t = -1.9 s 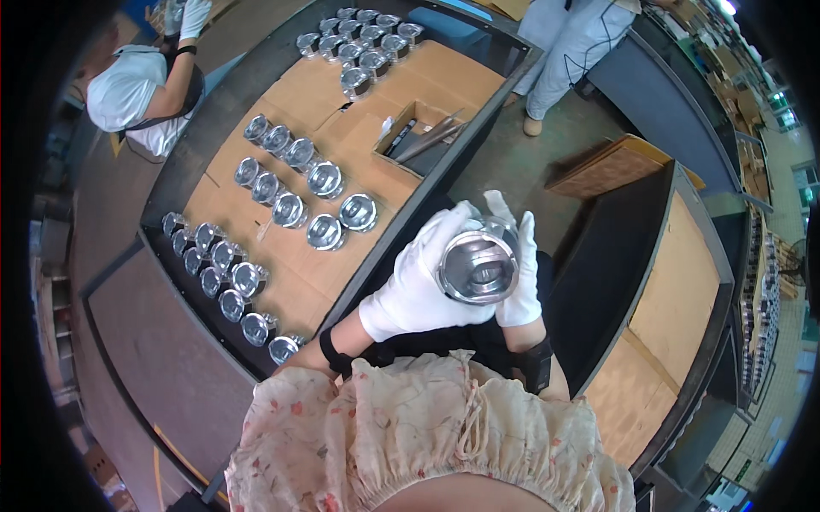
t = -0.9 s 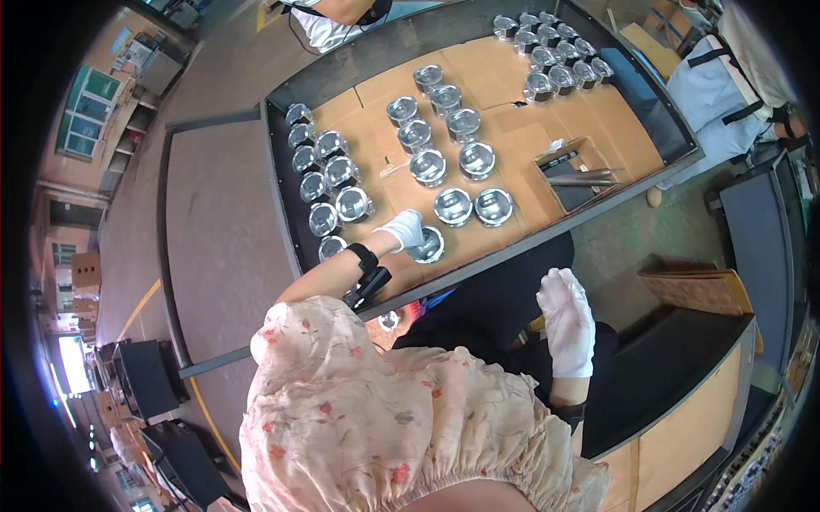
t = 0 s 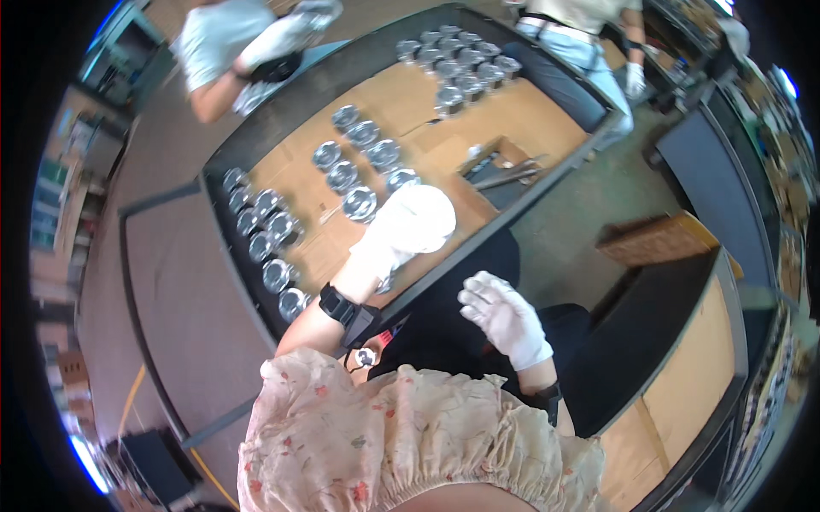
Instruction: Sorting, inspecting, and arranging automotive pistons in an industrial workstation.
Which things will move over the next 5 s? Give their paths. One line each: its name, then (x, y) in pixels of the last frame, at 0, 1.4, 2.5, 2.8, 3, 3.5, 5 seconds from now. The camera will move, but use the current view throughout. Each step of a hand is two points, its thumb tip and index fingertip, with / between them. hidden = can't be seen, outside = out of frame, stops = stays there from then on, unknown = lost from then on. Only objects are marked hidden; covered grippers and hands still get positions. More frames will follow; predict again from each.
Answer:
silver piston: (422, 218) (581, 296) (605, 282) (599, 274) (590, 274) (567, 279) (340, 250)
left hand: (428, 215)/(435, 201) (554, 261)/(567, 252) (545, 279)/(571, 262) (564, 279)/(588, 257) (563, 268)/(585, 255) (568, 306)/(566, 244) (323, 227)/(298, 224)
right hand: (505, 283)/(481, 275) (600, 307)/(570, 281) (627, 327)/(624, 278) (575, 306)/(641, 288) (558, 298)/(632, 285) (600, 295)/(581, 262) (518, 281)/(505, 262)

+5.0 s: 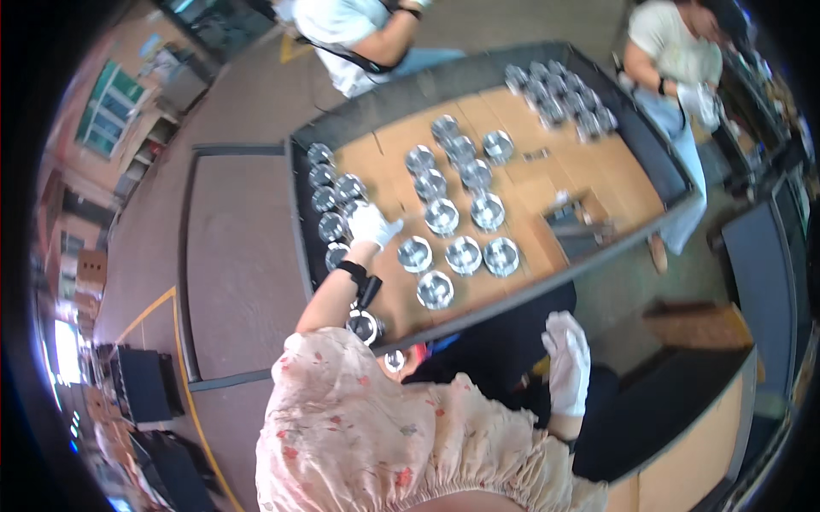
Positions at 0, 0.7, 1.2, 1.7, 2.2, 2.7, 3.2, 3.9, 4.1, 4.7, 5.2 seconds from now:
silver piston: (355, 211) (369, 217) (580, 303) (632, 352) (640, 355) (626, 345) (608, 365) (395, 213) (406, 218) stops
silver piston: (350, 189) (350, 189) (350, 189) (350, 189) (350, 189) (350, 189) (350, 189) (350, 189) (350, 189) (346, 190) (388, 193)
left hand: (401, 228)/(376, 216) (390, 207)/(381, 208) (559, 242)/(569, 246) (619, 287)/(624, 292) (606, 312)/(621, 306) (594, 334)/(610, 316) (579, 393)/(611, 331) (402, 218)/(391, 209) (415, 226)/(405, 214) (373, 193)/(364, 194) (367, 177)/(373, 184)
right hand: (573, 337)/(566, 316) (565, 341)/(559, 325) (579, 351)/(569, 331) (623, 373)/(588, 342) (638, 368)/(622, 335) (594, 355)/(635, 341) (632, 356)/(619, 323) (590, 353)/(581, 330) (587, 356)/(580, 334) (577, 351)/(571, 335) (571, 355)/(565, 339)

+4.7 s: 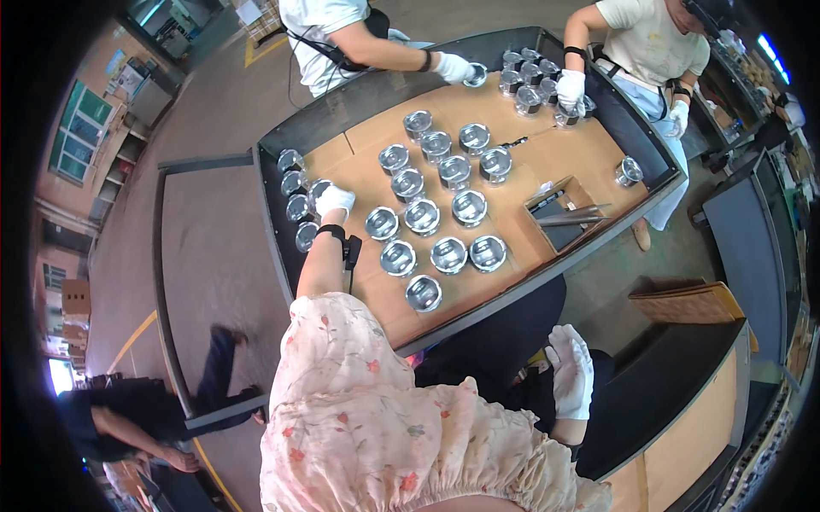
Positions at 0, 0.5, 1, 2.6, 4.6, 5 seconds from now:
silver piston: (323, 193) (366, 193) (489, 204) (624, 365) hidden hidden
left hand: (351, 194)/(341, 196) (343, 178)/(349, 184) (474, 186)/(486, 176) (590, 372)/(624, 317) (491, 125)/(502, 102) (507, 216)/(512, 199)
right hand: (576, 344)/(568, 327) (570, 347)/(562, 331) (573, 346)/(559, 328) (629, 342)/(610, 309) (657, 459)/(662, 455) (647, 462)/(642, 460)

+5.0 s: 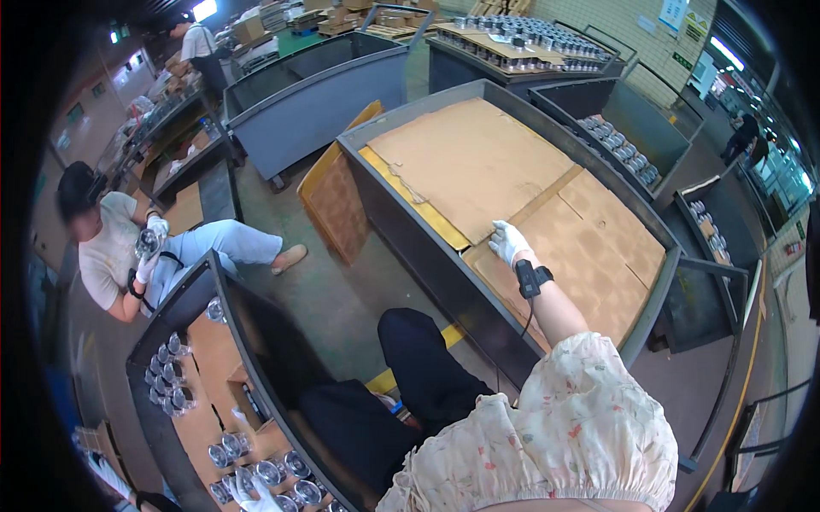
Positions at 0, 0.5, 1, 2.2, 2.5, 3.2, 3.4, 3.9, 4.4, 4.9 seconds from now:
silver piston: outside outside outside outside outside (592, 358) (583, 372) (576, 375) (579, 371) hidden
silver piston: outside outside outside outside (247, 505) (621, 333) (612, 344) (603, 346) (604, 341) hidden
silver piston: outside outside outside outside outside (282, 484) (434, 389) (568, 347) hidden hidden
silver piston: hidden outside outside outside outside (246, 451) (437, 326) (600, 310) (598, 311) hidden
left hand: (253, 479)/(241, 475) (307, 501)/(293, 499) outside outside outside (256, 458)/(255, 441) (399, 373)/(423, 343) (575, 330)/(572, 324) (580, 332)/(583, 326) (363, 429)/(353, 415)
right hand: (490, 221)/(493, 220) (481, 205)/(476, 204) (307, 404)/(294, 389) outside outside (610, 346)/(606, 340) (596, 357)/(595, 356) (585, 354)/(588, 358) (587, 354)/(585, 355) (476, 341)/(471, 333)

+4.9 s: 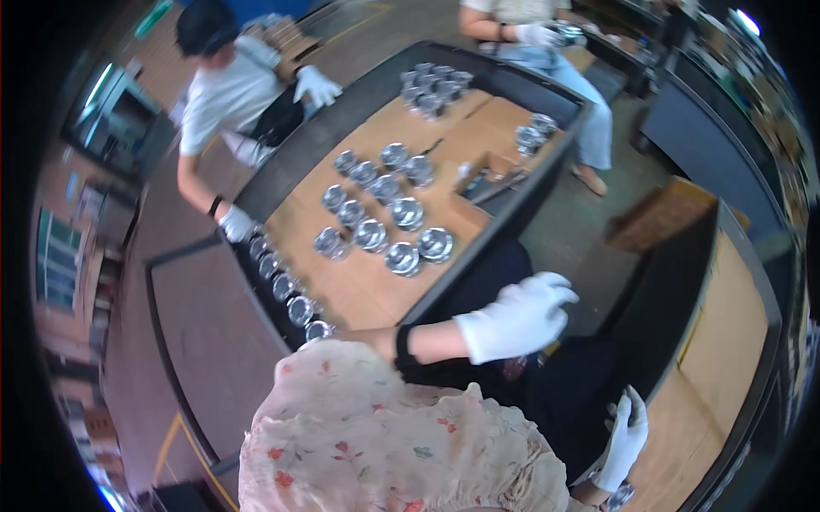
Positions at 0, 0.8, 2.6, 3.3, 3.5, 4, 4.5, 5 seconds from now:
silver piston: (402, 259) (412, 265) hidden hidden hidden hidden (595, 380) (599, 402)
silver piston: (370, 236) (382, 236) hidden hidden hidden hidden (637, 354) (631, 385)
silver piston: (351, 214) (351, 214) (348, 240) (361, 257) (358, 259) (360, 260) (342, 254) (348, 260)
silver piston: (331, 242) (344, 252) (374, 261) (383, 270) (380, 270) (382, 272) (368, 275) (376, 278)
left hand: (558, 319)/(566, 306) (354, 254)/(350, 255) (365, 248)/(358, 248) (371, 268)/(363, 264) (376, 268)/(366, 263) (378, 271)/(366, 264) (367, 269)/(361, 260) (370, 269)/(364, 268)
right hand: (630, 400)/(631, 392) (399, 258)/(390, 253) (658, 510)/(673, 503) (608, 318)/(607, 292) (603, 303)/(601, 280) (599, 312)/(597, 289) (614, 392)/(619, 366) (619, 407)/(611, 397)

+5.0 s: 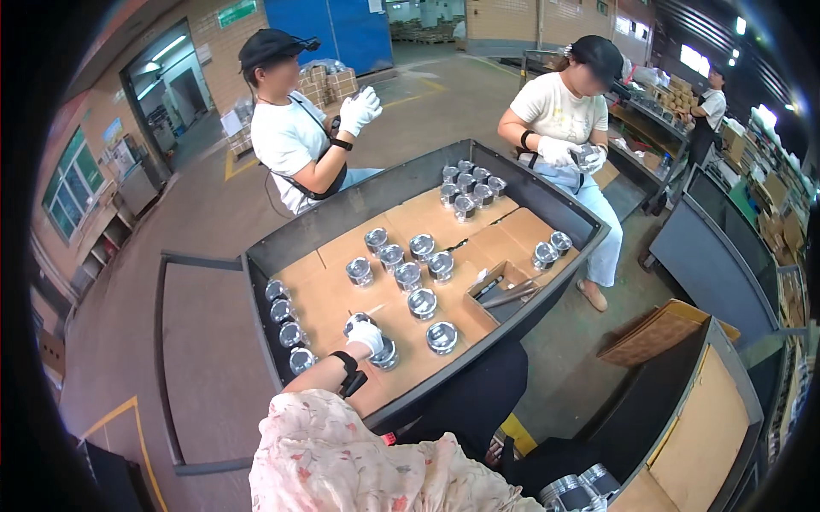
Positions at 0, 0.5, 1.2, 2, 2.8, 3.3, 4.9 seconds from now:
silver piston: (566, 495) outside outside outside hidden hidden hidden
silver piston: (598, 483) (640, 503) outside outside hidden hidden hidden
silver piston: (359, 328) (472, 287) (661, 467) outside hidden hidden hidden
silver piston: (382, 352) (457, 335) (615, 489) outside hidden hidden hidden
left hand: (376, 341)/(370, 339) (452, 321)/(470, 308) (631, 484)/(642, 489) (616, 486)/(626, 490) (506, 408)/(508, 406) (502, 414)/(503, 412) (511, 414)/(514, 410)
right hand: (584, 501)/(578, 492) outside/(612, 511) outside outside (610, 497)/(610, 495) (607, 511)/(605, 511) outside

